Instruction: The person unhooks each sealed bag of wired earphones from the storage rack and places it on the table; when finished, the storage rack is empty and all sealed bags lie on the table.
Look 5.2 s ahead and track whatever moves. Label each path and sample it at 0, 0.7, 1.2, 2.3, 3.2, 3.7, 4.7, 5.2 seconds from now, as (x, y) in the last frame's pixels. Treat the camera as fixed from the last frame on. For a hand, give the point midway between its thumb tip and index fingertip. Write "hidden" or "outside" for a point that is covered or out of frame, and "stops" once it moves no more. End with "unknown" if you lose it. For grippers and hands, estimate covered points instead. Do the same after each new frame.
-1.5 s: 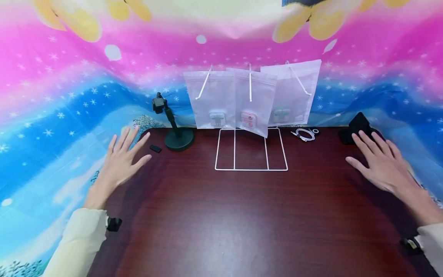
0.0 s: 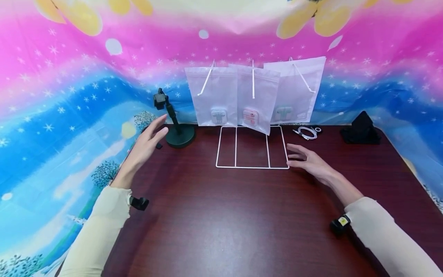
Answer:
sealed bag with light blue earphones: (213, 97) (213, 97) (213, 97) (212, 100) (209, 114) (207, 121) (202, 129) (188, 140)
left hand: (164, 123) (173, 109) (184, 86) (191, 77) (186, 88) (183, 95) (175, 101) (160, 113)

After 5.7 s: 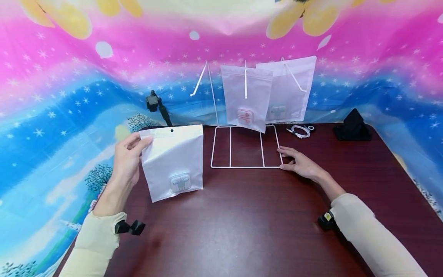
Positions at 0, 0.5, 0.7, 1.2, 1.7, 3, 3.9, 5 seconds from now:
sealed bag with light blue earphones: (173, 162) (173, 174) (175, 177) (178, 181) (185, 181) (188, 178) (196, 182) (196, 182)
left hand: (149, 135) (150, 139) (154, 142) (162, 149) (169, 151) (170, 152) (168, 133) (210, 101)

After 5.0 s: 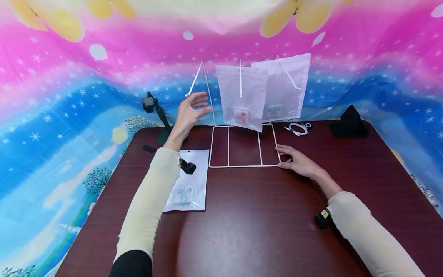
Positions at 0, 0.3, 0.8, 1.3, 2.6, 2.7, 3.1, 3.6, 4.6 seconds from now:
sealed bag with pink earphones: (242, 98) (242, 98) (242, 96) (239, 101) (239, 130) (239, 131) (234, 135) (211, 140) (120, 167)
left hand: (206, 101) (215, 89) (218, 81) (220, 86) (217, 107) (216, 107) (209, 110) (184, 119) (83, 149)

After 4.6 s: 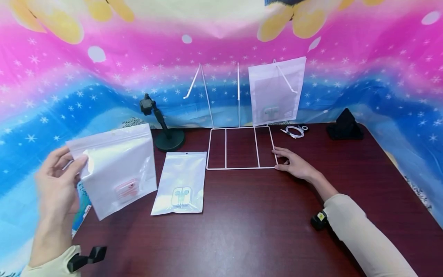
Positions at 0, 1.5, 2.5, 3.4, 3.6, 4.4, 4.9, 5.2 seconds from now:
sealed bag with pink earphones: (118, 169) (122, 180) (135, 184) (131, 187) stops
left hand: (80, 150) (99, 154) (115, 158) (137, 137) (152, 135) (200, 142) (206, 149) (207, 152)

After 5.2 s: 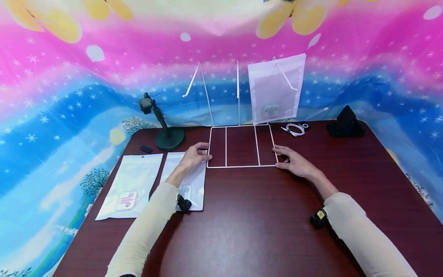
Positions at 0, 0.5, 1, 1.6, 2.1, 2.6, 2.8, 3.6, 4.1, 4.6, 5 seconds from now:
sealed bag with mint green earphones: (276, 89) (276, 89) (276, 89) (276, 89) (276, 89) (277, 92) (277, 94) (284, 110) (290, 122) (294, 127) (299, 128)
right hand: (270, 156) (270, 156) (274, 149) (297, 95) (300, 79) (300, 76) (296, 74) (303, 86) (310, 93) (316, 95) (321, 94)

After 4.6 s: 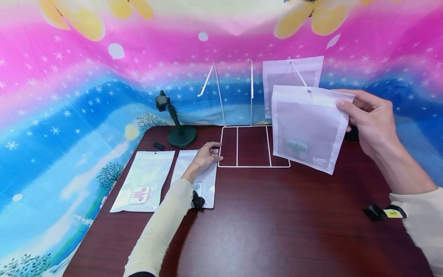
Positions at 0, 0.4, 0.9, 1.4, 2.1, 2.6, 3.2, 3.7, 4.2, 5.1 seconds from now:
sealed bag with mint green earphones: (310, 129) (315, 129) (317, 148) (328, 163) (331, 169) (327, 175) (324, 173) stops
right hand: (334, 96) (340, 95) (341, 114) (347, 130) (347, 133) (340, 141) (333, 140) (332, 138) (336, 138) (332, 102)

